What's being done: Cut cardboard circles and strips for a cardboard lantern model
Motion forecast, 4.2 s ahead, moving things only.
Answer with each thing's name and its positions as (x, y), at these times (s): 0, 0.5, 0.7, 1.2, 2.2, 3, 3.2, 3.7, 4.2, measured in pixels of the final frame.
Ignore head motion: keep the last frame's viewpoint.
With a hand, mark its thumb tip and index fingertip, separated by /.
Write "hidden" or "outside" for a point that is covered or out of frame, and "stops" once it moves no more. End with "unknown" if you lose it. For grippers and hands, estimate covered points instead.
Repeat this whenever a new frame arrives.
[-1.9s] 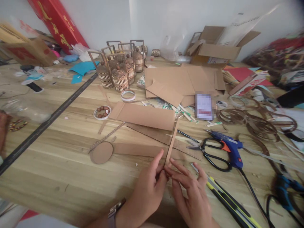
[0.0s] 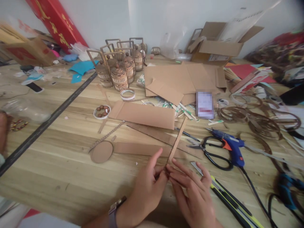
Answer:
narrow corrugated cardboard strip: (175, 145) (174, 144) (174, 143) (173, 142) (170, 146) (174, 150) (168, 150) (174, 154) (171, 150)
curled brown paper strip: hidden hidden hidden hidden hidden (198, 191) (197, 189) (207, 193) (195, 189)
left hand: (167, 168)/(160, 150) (167, 168)/(162, 149) (167, 169)/(160, 148) (168, 168)/(159, 146) (167, 169)/(160, 147) (167, 171)/(161, 149) (168, 170)/(161, 149) (167, 175)/(166, 151) (169, 170)/(162, 148)

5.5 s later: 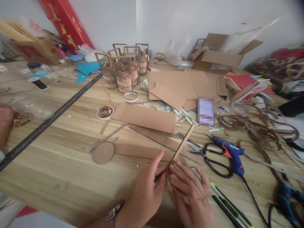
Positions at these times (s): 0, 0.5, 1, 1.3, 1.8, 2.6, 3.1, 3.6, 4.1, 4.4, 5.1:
narrow corrugated cardboard strip: (179, 151) (174, 154) (179, 153) (177, 155) (177, 155) (175, 160) (175, 157) (174, 158) (171, 161) (172, 160) (170, 158)
curled brown paper strip: (195, 195) (204, 196) (200, 201) (210, 200) (205, 193) (209, 186) (201, 189) (210, 185) (207, 176) (201, 176) (192, 174)
right hand: (176, 181)/(169, 184) (180, 181)/(174, 185) (176, 182)/(171, 186) (180, 182)/(176, 190) (178, 182)/(172, 187) (179, 181)/(175, 187) (175, 181)/(170, 185) (176, 181)/(174, 187) (180, 182)/(176, 185) (175, 181)/(172, 184) (173, 180)/(169, 182)

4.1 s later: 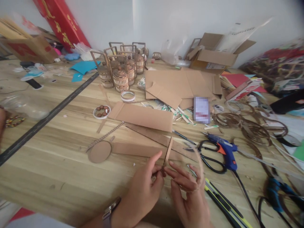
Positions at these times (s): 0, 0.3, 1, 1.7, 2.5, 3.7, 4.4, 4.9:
curled brown paper strip: (201, 171) (195, 172) (187, 170) (186, 174) (204, 170) (206, 182) (216, 192) (219, 194)
right hand: (175, 178)/(171, 181) (171, 177)/(167, 180) (168, 177)/(164, 178) (169, 177)/(165, 181) (174, 177)/(169, 180) (175, 180)/(169, 183) (174, 178)/(169, 181) (174, 178)/(169, 183)

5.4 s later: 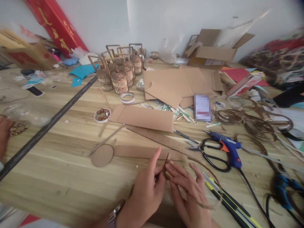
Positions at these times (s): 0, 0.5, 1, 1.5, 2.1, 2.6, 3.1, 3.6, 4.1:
narrow corrugated cardboard strip: (166, 165) (166, 163) (166, 163) (165, 169) (162, 176) (162, 174) (163, 169) (162, 170) (154, 169)
curled brown paper strip: (220, 198) (213, 184) (219, 190) (205, 176) (227, 201) (227, 197) (224, 194) (210, 185) (227, 164)
left hand: (163, 172)/(161, 149) (162, 172)/(161, 148) (163, 175)/(163, 149) (161, 183)/(159, 155) (160, 192)/(160, 163) (158, 183)/(158, 158) (161, 175)/(161, 154) (160, 176)/(159, 155) (151, 175)/(154, 160)
right hand: (175, 179)/(170, 183) (173, 181)/(171, 185) (175, 183)/(170, 187) (171, 193)/(168, 195) (174, 203)/(168, 212) (175, 197)/(165, 197) (176, 189)/(167, 189) (168, 189)/(165, 189) (190, 174)/(184, 176)

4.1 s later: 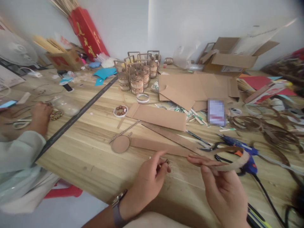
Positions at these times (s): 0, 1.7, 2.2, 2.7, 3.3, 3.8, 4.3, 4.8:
narrow corrugated cardboard strip: (165, 162) (117, 125) stops
curled brown paper strip: (240, 161) (191, 115) stops
long metal ruler: (173, 137) (173, 137) (173, 137) (169, 135) (169, 143) (168, 157) (175, 158) (175, 158)
wide cardboard strip: (161, 148) (161, 148) (161, 148) (161, 148) (175, 163) (169, 160) (174, 164) (174, 165)

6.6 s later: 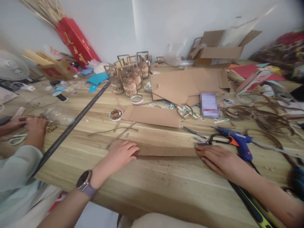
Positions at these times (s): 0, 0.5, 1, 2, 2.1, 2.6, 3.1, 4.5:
right hand: (203, 157)/(195, 155) (202, 156)/(199, 156) (202, 156)/(200, 157) (204, 154)/(200, 156) (204, 153)/(199, 156) (205, 153)/(199, 153) (204, 153)/(201, 155) (204, 152)/(199, 152)

